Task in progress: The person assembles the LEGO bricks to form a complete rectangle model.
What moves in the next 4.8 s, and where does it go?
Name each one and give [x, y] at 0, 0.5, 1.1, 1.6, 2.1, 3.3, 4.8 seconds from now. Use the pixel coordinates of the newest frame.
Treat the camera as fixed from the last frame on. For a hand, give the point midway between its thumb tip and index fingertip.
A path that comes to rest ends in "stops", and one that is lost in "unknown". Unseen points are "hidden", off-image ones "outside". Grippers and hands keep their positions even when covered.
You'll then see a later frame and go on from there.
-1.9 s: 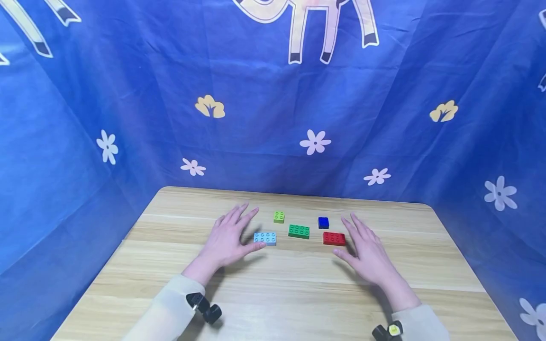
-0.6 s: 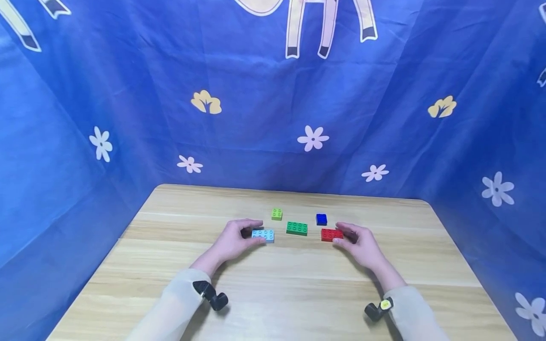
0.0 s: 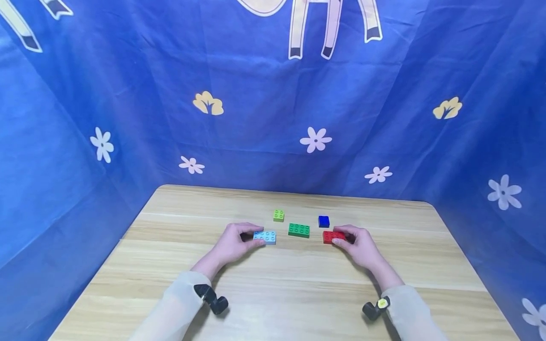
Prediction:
light blue long brick: [264, 237] [265, 237] [266, 239] [269, 243] [272, 245] [281, 250] [288, 251]
red long brick: [334, 237] [335, 237] [335, 241] [332, 244] [330, 247] [321, 251] [311, 252]
left hand: [250, 237] [250, 237] [250, 240] [254, 244] [257, 247] [267, 251] [275, 252]
right hand: [319, 236] [318, 237] [318, 242] [315, 245] [313, 247] [303, 252] [293, 253]

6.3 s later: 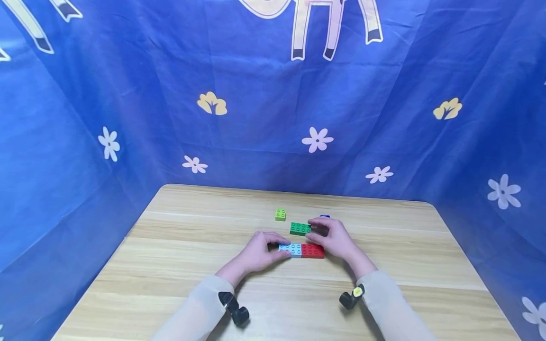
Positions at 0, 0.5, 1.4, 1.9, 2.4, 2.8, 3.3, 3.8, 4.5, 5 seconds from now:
green long brick: [300, 229] [300, 229] [302, 227] [302, 226] [304, 232] [304, 239] [302, 244] stops
right hand: [293, 229] [287, 227] [288, 226] [288, 227] [289, 234] [289, 241] [287, 247] stops

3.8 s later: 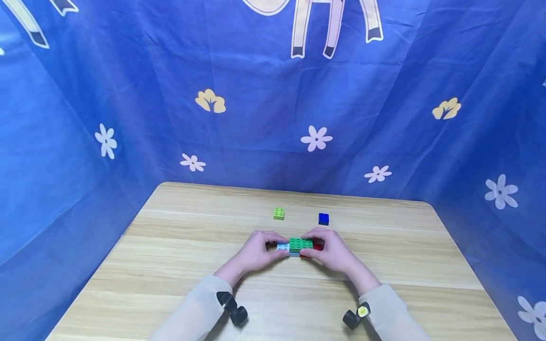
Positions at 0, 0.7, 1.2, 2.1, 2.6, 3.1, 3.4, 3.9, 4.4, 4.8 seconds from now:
right hand: [286, 247] [285, 248] [286, 246] [287, 248] [286, 249] [287, 248] [291, 247] [302, 237] [311, 221] [311, 217]

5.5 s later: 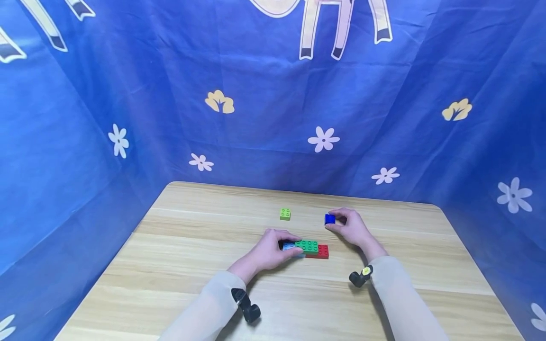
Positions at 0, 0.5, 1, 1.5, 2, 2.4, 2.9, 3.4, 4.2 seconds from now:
dark blue square brick: [329, 219] [331, 220] [329, 222] [326, 231] [325, 240] [324, 244] stops
right hand: [313, 220] [314, 221] [311, 223] [309, 233] [307, 242] [306, 247] stops

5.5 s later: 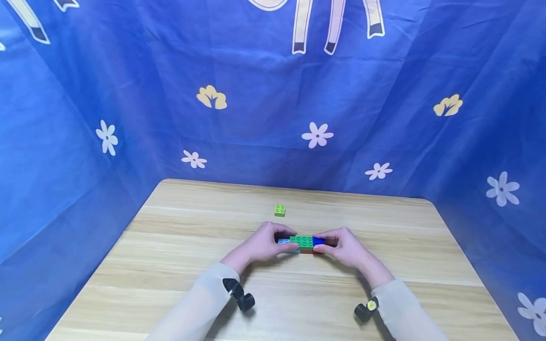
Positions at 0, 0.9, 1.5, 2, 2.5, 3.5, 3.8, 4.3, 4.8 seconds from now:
lime green square brick: [280, 210] [280, 210] [280, 209] [279, 209] [281, 211] [278, 224] [280, 229] [284, 236] [284, 240]
left hand: [284, 241] [273, 210] [271, 208] [269, 210] [270, 213] [269, 225] [270, 230] [273, 238] [275, 242]

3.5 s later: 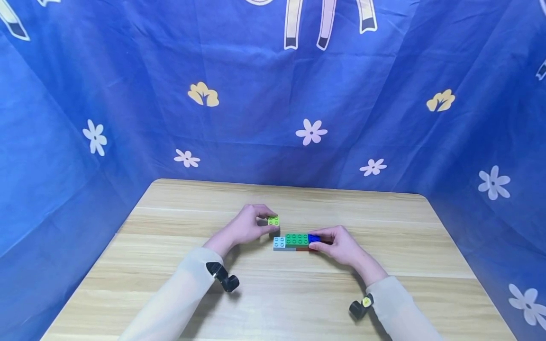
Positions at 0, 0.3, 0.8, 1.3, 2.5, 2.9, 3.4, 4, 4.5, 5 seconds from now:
lime green square brick: [273, 222] [275, 227] [278, 234] stops
left hand: [263, 224] [265, 229] [268, 236] [270, 240] [270, 241] [270, 242] [270, 242] [269, 241] [266, 240] [266, 237]

